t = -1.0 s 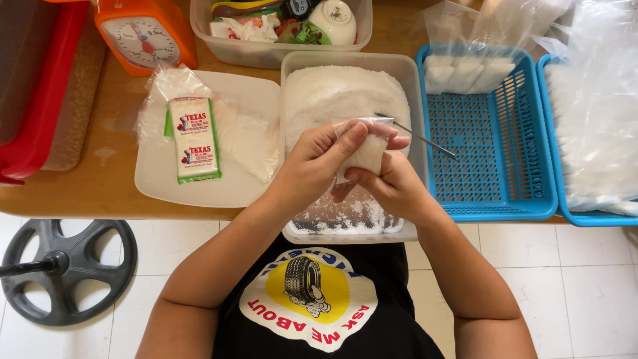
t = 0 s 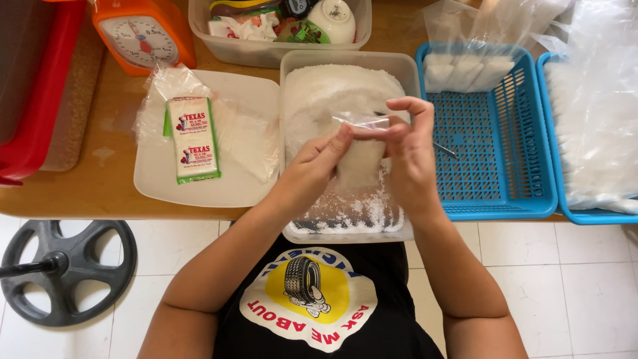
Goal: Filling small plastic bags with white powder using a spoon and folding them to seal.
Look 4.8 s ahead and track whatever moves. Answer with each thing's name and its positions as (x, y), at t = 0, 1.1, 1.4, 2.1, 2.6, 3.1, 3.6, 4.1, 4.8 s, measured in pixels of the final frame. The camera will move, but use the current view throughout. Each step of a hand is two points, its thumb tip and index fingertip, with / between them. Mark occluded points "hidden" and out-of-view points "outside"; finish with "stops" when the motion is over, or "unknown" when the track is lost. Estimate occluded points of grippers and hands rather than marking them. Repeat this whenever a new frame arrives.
small clear plastic bag of white powder: (361, 155) (375, 175) (354, 151) (350, 149) (349, 142) (353, 143) (368, 162) stops
left hand: (352, 118)/(383, 154) (374, 193)/(397, 179) (354, 148)/(375, 131) (364, 162)/(377, 116) (366, 155)/(373, 116) (373, 159)/(382, 116) (375, 186)/(395, 159) (371, 188)/(393, 172) (367, 178)/(381, 175)
right hand: (403, 132)/(395, 110) (375, 120)/(376, 132) (416, 142)/(357, 138) (355, 188)/(349, 190) (349, 185)/(352, 192) (342, 189)/(344, 202) (405, 156)/(354, 133) (394, 136)/(365, 107) (384, 144)/(353, 114)

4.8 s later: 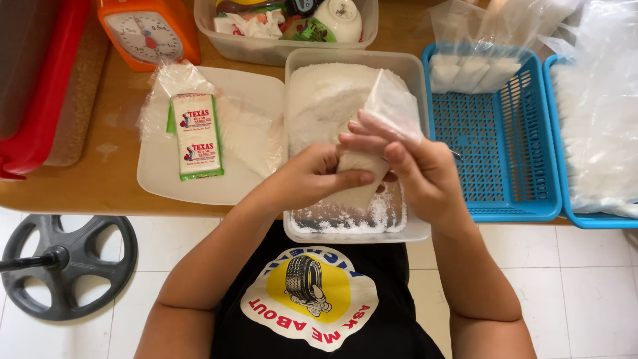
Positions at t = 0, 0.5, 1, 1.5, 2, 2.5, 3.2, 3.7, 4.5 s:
small clear plastic bag of white powder: (369, 160) (376, 160) (378, 163) (373, 157) (374, 150) (395, 138) (511, 60) (460, 88) (456, 67)
left hand: (370, 179)/(385, 175) (376, 172)/(391, 164) (378, 188)/(393, 172) (373, 174)/(364, 177) (371, 170)/(372, 164) (376, 175)/(372, 171) (336, 145)/(336, 117) (312, 130)/(300, 99) (313, 132)/(305, 109)
right hand: (389, 145)/(358, 114) (389, 164)/(363, 127) (414, 140)/(386, 102) (394, 150)/(379, 113) (393, 156)/(375, 116) (435, 97)/(408, 75) outside/(576, 10) (499, 34)/(496, 32) (500, 18)/(497, 23)

